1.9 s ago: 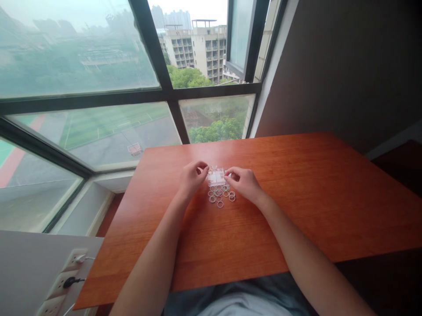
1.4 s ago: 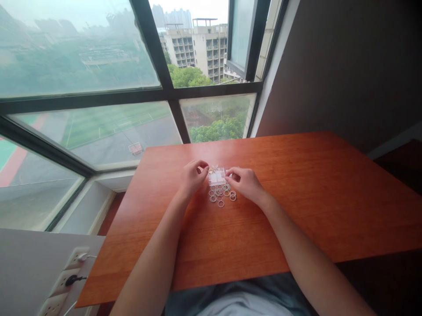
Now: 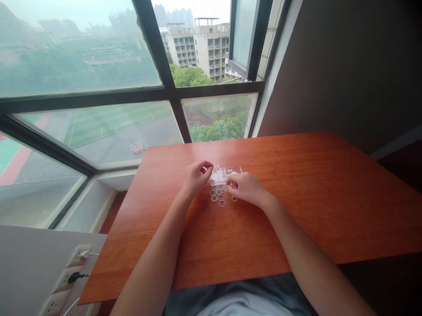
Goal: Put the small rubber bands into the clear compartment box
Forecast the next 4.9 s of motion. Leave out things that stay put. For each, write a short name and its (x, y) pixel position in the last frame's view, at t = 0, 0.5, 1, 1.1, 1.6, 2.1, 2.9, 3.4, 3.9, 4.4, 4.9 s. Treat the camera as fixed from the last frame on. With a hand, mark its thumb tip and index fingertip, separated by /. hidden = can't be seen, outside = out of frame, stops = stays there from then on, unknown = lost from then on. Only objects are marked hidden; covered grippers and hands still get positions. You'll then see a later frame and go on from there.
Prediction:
small pale rubber band: (227, 184) (228, 172) (227, 173) (226, 173) hidden hidden hidden hidden hidden hidden hidden
small yellowish rubber band: hidden hidden hidden hidden hidden hidden hidden (220, 193) (224, 180) stops
left hand: (212, 169)/(213, 169) (216, 170)/(217, 171) (227, 177)/(226, 177) (226, 177)/(226, 178) (211, 167)/(211, 168) (209, 168)/(210, 168) (209, 168)/(211, 168) (210, 168)/(211, 169) (212, 169)/(212, 169) (225, 177)/(225, 178) (212, 168)/(213, 169)
right hand: (230, 186)/(229, 187) (231, 174)/(230, 175) (231, 175)/(230, 174) (231, 176)/(229, 174) (231, 175)/(229, 175) (229, 178)/(228, 178) (223, 192)/(225, 193) (224, 194)/(223, 197) (226, 182)/(223, 182) stops

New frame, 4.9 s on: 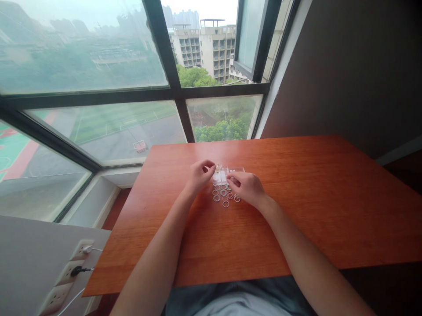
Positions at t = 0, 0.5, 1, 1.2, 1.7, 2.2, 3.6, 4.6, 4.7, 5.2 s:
small white rubber band: (238, 195) (238, 195) (238, 195) (238, 195) (236, 195) (232, 179) (231, 178) hidden hidden hidden
small white rubber band: hidden hidden hidden hidden hidden (237, 194) (237, 194) (235, 192) (234, 185) (233, 171)
left hand: (216, 168)/(216, 169) (212, 167)/(213, 166) (212, 167)/(213, 167) (212, 167)/(213, 167) (212, 168)/(214, 168) (213, 168)/(215, 168) (221, 171)/(222, 171) (219, 169)/(219, 170) (220, 169)/(219, 170) (229, 173)/(228, 175)
right hand: (230, 181)/(227, 180) (233, 179)/(230, 177) (236, 186)/(234, 187) (239, 187)/(236, 188) (239, 197)/(235, 197) (237, 184)/(235, 184) (234, 180)/(233, 180) (237, 191)/(237, 192) (237, 185)/(236, 186) (237, 174)/(237, 173)

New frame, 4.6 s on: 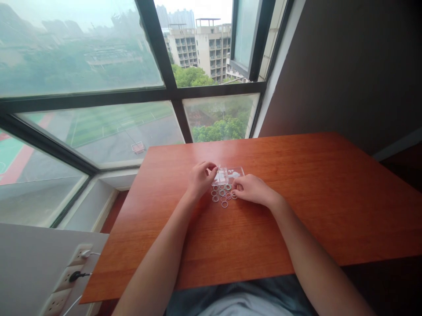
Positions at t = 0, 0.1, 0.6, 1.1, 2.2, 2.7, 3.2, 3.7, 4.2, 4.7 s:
small white rubber band: (234, 191) (233, 185) (231, 171) (231, 172) hidden hidden hidden hidden hidden hidden
small white rubber band: (235, 196) (235, 196) (235, 196) (235, 196) (235, 196) (235, 196) (233, 195) (229, 173) stops
left hand: (217, 169)/(217, 170) (218, 169)/(218, 171) (227, 173)/(227, 174) (229, 175)/(230, 177) (217, 170)/(218, 170) (214, 169)/(215, 169) (215, 169)/(216, 169) (221, 172)/(223, 172) (230, 177)/(230, 179) (219, 171)/(218, 172)
right hand: (236, 191)/(235, 192) (236, 185)/(235, 186) (236, 173)/(235, 173) (235, 174)/(235, 173) (234, 177)/(232, 175) (236, 191)/(233, 193) (236, 194)/(234, 195) (235, 177)/(232, 176) stops

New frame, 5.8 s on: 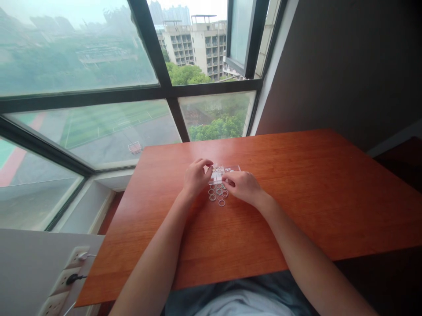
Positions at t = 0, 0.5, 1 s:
small white rubber band: (212, 197) (213, 197) (219, 183)
right hand: (226, 183)/(224, 183) (217, 199)/(218, 202) (222, 186)/(221, 187)

